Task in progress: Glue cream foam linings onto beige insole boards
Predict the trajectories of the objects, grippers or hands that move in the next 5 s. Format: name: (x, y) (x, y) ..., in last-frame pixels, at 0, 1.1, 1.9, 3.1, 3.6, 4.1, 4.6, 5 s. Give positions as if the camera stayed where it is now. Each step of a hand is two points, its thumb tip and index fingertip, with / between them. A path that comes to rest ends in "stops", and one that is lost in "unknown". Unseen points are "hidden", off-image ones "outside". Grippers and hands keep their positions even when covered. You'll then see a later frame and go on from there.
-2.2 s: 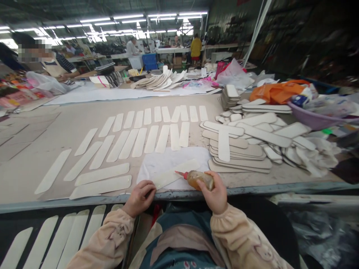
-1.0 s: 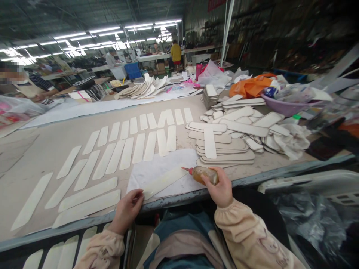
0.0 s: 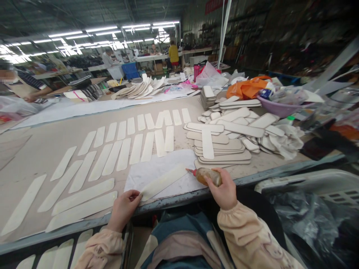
glue bottle with red nozzle: (207, 176) hidden hidden (250, 163) (249, 164) (237, 166) (195, 180) (169, 188)
cream foam lining: (163, 182) (68, 235) hidden hidden hidden hidden hidden hidden
cream foam lining: (208, 142) (208, 142) (208, 142) (208, 142) (207, 141) (179, 163) (167, 175) (165, 177)
left hand: (141, 195)/(140, 197) outside unknown

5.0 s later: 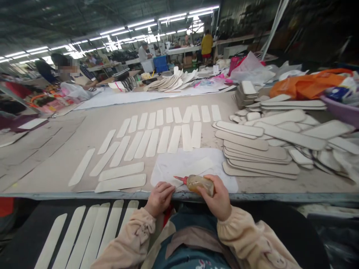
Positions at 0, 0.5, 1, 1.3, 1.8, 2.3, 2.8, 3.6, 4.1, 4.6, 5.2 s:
glue bottle with red nozzle: (198, 184) (196, 185) (231, 176) (234, 175) (194, 186) (200, 185) (198, 192) (241, 184) (221, 183) (240, 174) (243, 180)
right hand: (201, 187)/(204, 179) (198, 187)/(200, 181) (231, 177)/(237, 173) (234, 176)/(241, 172) (197, 187)/(200, 180) (204, 186)/(208, 179) (200, 193)/(203, 186) (240, 185)/(247, 180) (223, 185)/(227, 179) (240, 174)/(248, 170) (244, 179)/(252, 175)

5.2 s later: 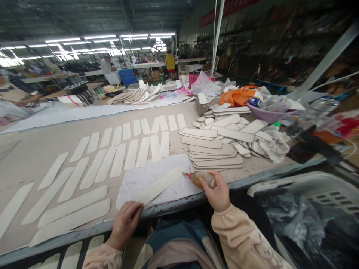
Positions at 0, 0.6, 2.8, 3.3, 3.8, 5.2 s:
glue bottle with red nozzle: (203, 179) (202, 176) hidden (217, 167) (245, 172) (259, 162)
cream foam lining: (161, 185) (162, 185) outside hidden hidden hidden
left hand: (141, 208)/(143, 206) (140, 206)/(141, 198) unknown

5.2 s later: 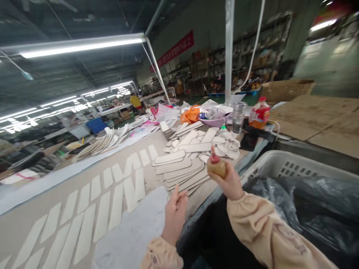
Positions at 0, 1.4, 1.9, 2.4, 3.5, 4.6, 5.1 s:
beige insole board: (173, 166) (173, 166) (175, 167) (172, 173) (140, 249) stops
left hand: (186, 198)/(179, 184) (174, 158)/(170, 153) (163, 168)/(156, 168) (154, 184)/(149, 181) (89, 252)/(92, 256) (89, 240)/(87, 246) (89, 246)/(91, 251)

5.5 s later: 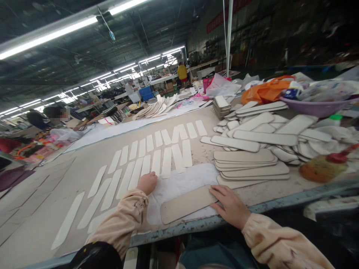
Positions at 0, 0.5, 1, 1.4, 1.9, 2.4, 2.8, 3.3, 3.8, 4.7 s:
cream foam lining: (156, 162) (145, 162) (175, 200) (182, 205) (184, 205) (187, 202) stops
left hand: (155, 180)/(155, 182) (142, 171)/(142, 172) (155, 209)/(153, 209) (158, 218)/(155, 224) (161, 214)/(159, 221) (162, 209)/(161, 216) (160, 211)/(162, 213) (160, 209)/(160, 212) (165, 223)/(169, 216) (165, 222)/(169, 217)
right hand: (214, 202)/(210, 191) (216, 200)/(212, 187) (221, 188)/(214, 188) (221, 192)/(219, 192) (215, 192)/(215, 191) stops

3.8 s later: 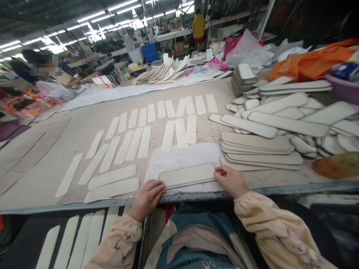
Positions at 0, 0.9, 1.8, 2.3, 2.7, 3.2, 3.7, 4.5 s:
left hand: (162, 192)/(166, 187) (161, 191)/(166, 188) (161, 191)/(165, 186) (162, 191)/(165, 187) (155, 193)/(155, 180) (200, 187)/(189, 168) (168, 189)/(165, 173) (153, 178)/(152, 182)
right hand: (217, 174)/(215, 172) (216, 174)/(215, 172) (220, 169)/(218, 170) (190, 188)/(195, 168) (198, 185)/(202, 167) (201, 184)/(202, 168) (199, 184)/(201, 167) (198, 185)/(202, 167)

